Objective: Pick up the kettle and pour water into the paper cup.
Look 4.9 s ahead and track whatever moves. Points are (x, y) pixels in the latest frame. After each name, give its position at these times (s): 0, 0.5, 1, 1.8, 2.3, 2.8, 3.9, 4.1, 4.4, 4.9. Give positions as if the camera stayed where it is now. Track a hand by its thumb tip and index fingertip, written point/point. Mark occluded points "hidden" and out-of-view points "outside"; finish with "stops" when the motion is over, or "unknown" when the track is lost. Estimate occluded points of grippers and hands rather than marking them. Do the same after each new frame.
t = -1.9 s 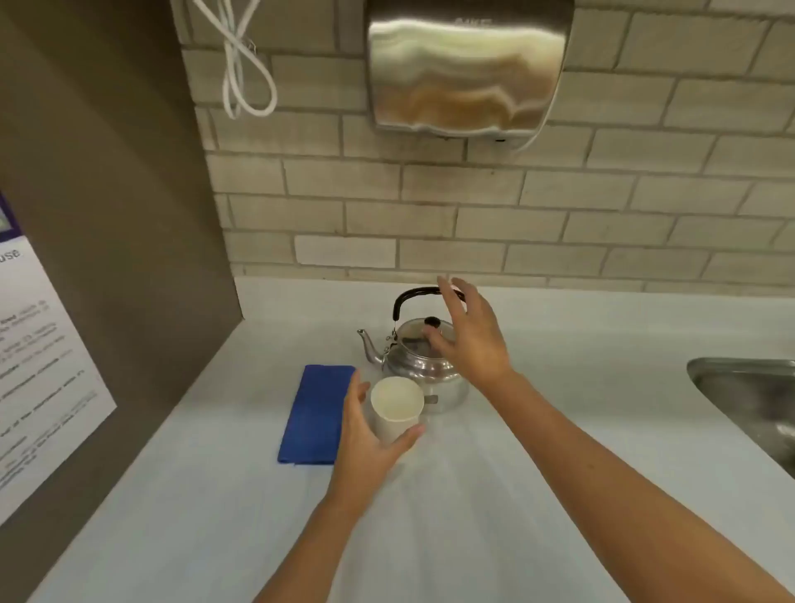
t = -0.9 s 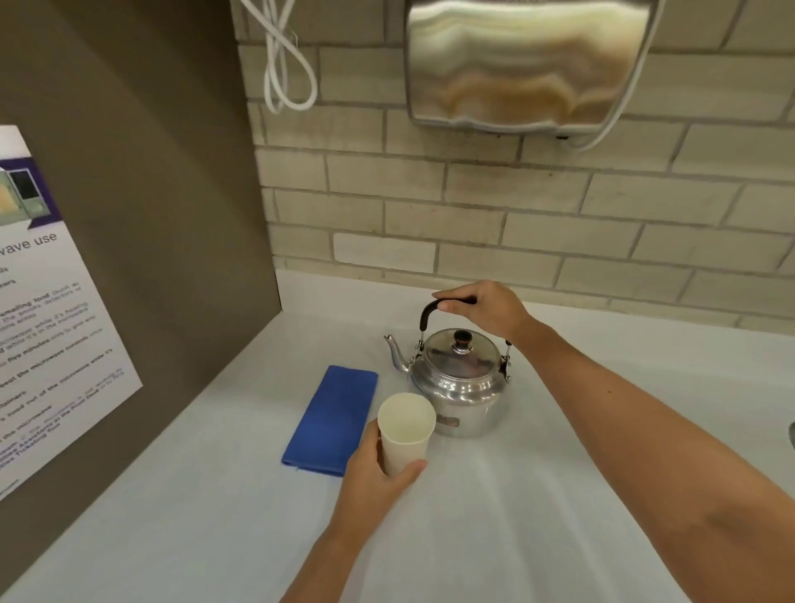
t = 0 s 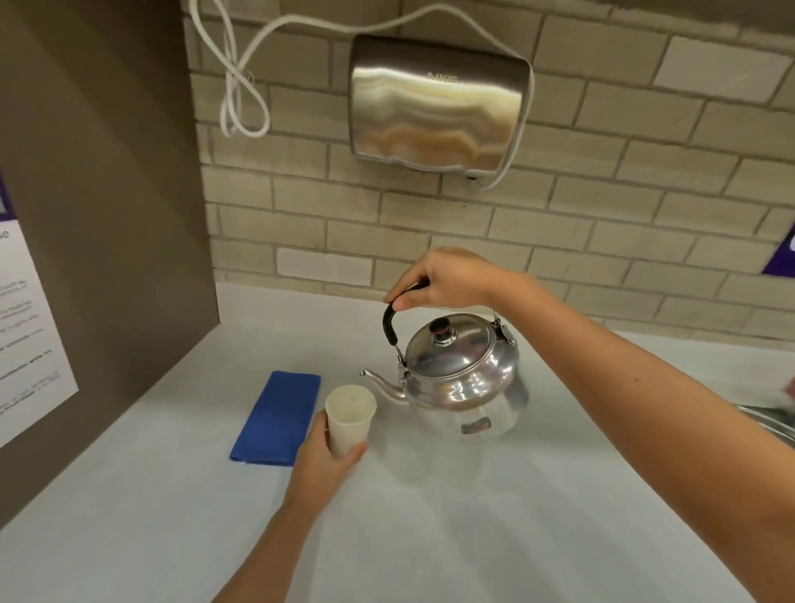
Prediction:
silver metal kettle: (462, 372) (473, 370) (469, 362) (474, 361) (475, 356) (471, 354) (465, 369) (447, 362) (412, 363) (391, 368)
right hand: (391, 304)/(383, 299) (383, 325)/(378, 319) (376, 326)/(372, 321) (377, 328)/(374, 321) (376, 326)/(372, 319) (372, 328)/(369, 321) (407, 309)/(397, 303) (413, 290)/(406, 285) (393, 297)/(388, 294) (376, 302)/(372, 300)

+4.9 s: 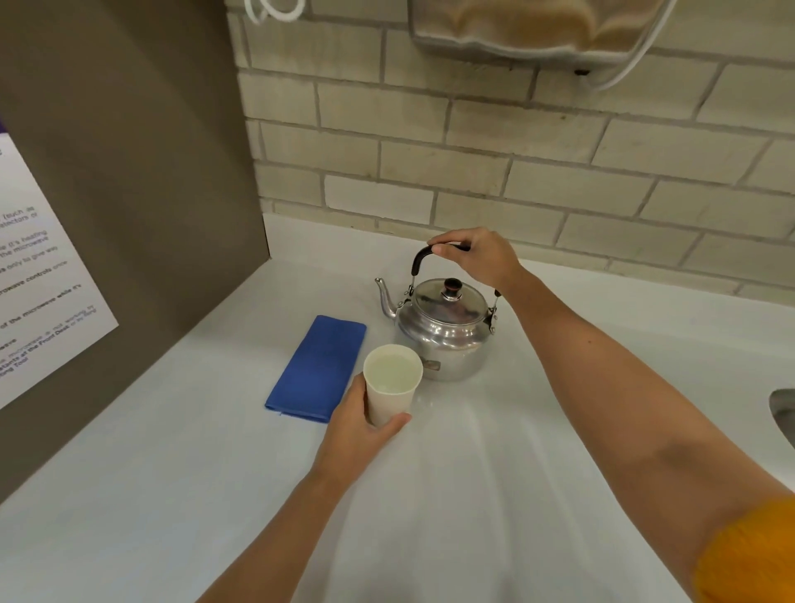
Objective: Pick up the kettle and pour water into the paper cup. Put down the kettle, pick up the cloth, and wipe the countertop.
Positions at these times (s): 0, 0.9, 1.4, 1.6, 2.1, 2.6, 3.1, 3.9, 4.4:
folded blue cloth: (317, 368) (317, 368) (325, 364) (295, 390) (311, 525) (467, 505) (454, 533) (380, 548) (405, 553)
left hand: (411, 413)/(384, 365) (322, 383)/(340, 345) (341, 360)/(348, 335) (310, 384)/(324, 357) (338, 512)/(335, 455) (493, 492)/(478, 442) (479, 516)/(467, 463) (405, 530)/(390, 474) (433, 533)/(403, 476)
right hand: (431, 246)/(427, 243) (441, 484)/(465, 449) (438, 499)/(462, 456) (437, 500)/(461, 458) (491, 493)/(498, 455) (522, 494)/(518, 450) (527, 486)/(523, 445) (497, 470)/(500, 440) (516, 474)/(504, 444)

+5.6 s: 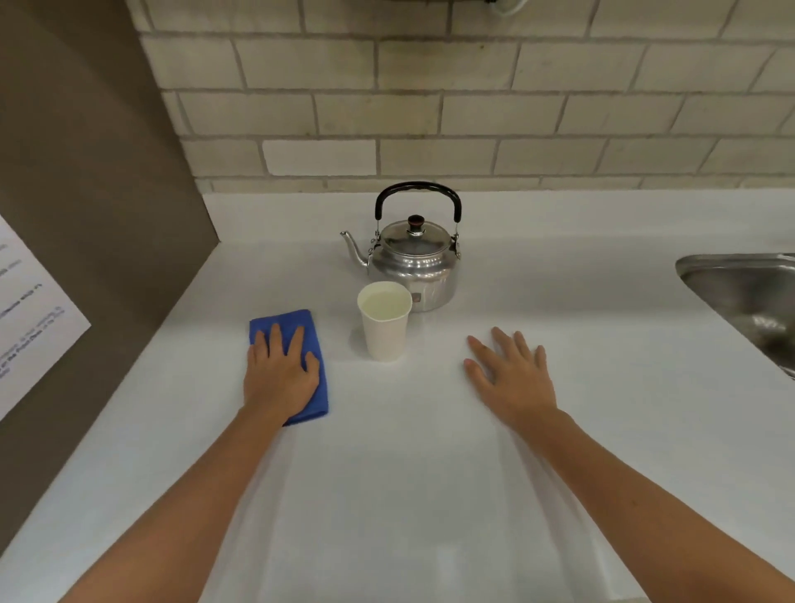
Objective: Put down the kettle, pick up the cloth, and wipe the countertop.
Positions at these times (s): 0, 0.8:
folded blue cloth: (287, 367) (309, 335)
left hand: (307, 353)/(294, 324) (326, 323)/(321, 297)

